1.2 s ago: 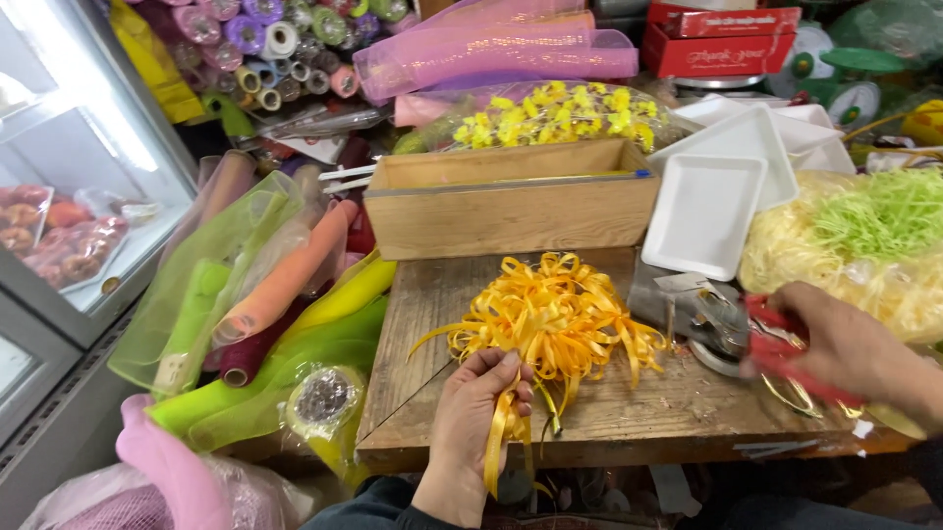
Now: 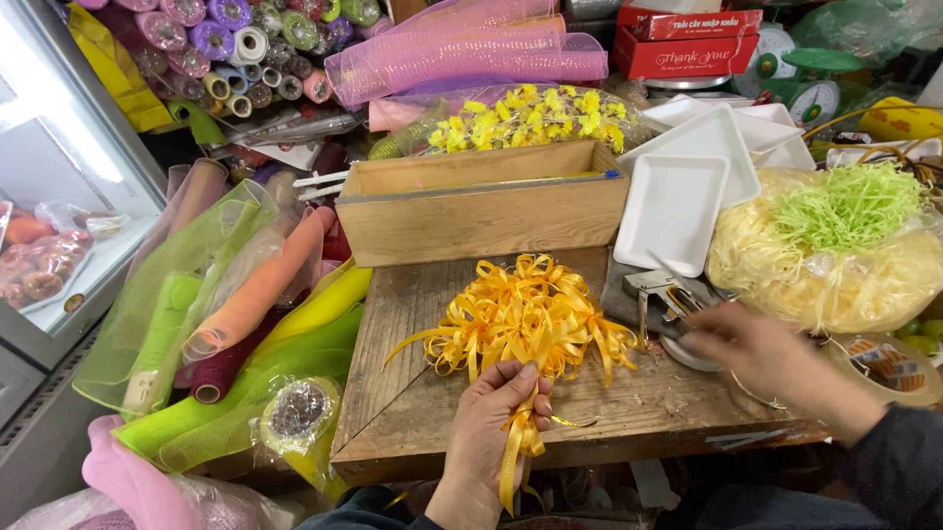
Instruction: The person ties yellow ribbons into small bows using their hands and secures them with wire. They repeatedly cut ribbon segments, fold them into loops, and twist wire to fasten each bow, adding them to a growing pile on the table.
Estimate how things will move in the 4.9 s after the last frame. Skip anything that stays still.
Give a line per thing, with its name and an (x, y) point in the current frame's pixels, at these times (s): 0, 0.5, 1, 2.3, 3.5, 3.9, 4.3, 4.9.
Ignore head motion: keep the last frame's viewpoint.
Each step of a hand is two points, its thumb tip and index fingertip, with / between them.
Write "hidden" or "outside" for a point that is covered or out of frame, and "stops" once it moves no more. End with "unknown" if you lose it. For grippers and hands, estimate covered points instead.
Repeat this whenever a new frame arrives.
looped yellow ribbon bow: (523, 409) (528, 387) (582, 389) (591, 388) (588, 412) (596, 411) (609, 408) (618, 426)
thin gold twist wire: (569, 423) (607, 415) hidden hidden hidden hidden hidden hidden
left hand: (532, 368)/(521, 374) (528, 370)/(526, 372) (578, 390)/(573, 390) (581, 404)/(573, 384) (581, 380)/(587, 368) (584, 378)/(590, 366) (596, 384)/(599, 377) (629, 406)/(617, 383)
right hand: (679, 356)/(679, 331) (630, 427)/(636, 444) (612, 390)/(610, 405) (609, 403)/(590, 410) (622, 399)/(610, 382) (628, 395)/(622, 390) (628, 398)/(619, 398) (638, 389)/(632, 386)

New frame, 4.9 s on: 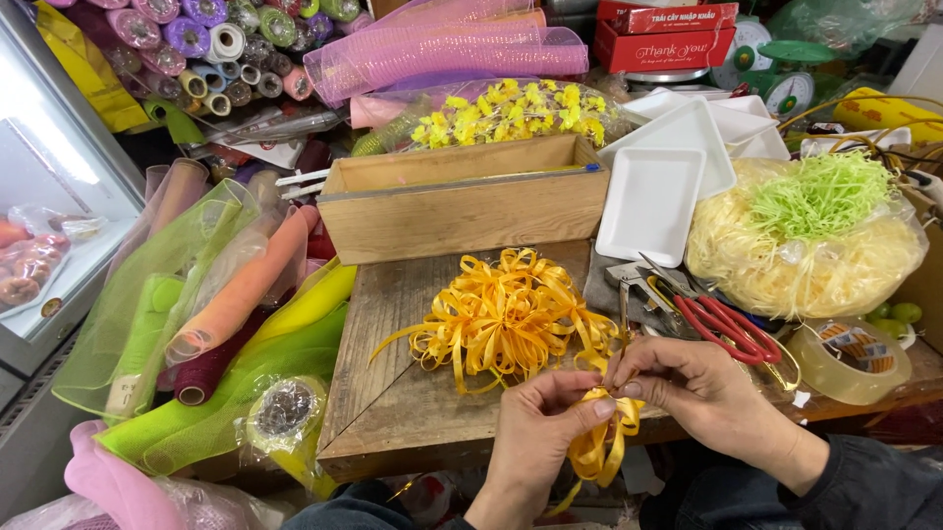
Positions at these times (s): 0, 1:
left hand: (615, 404)/(603, 380) (621, 411)/(615, 411)

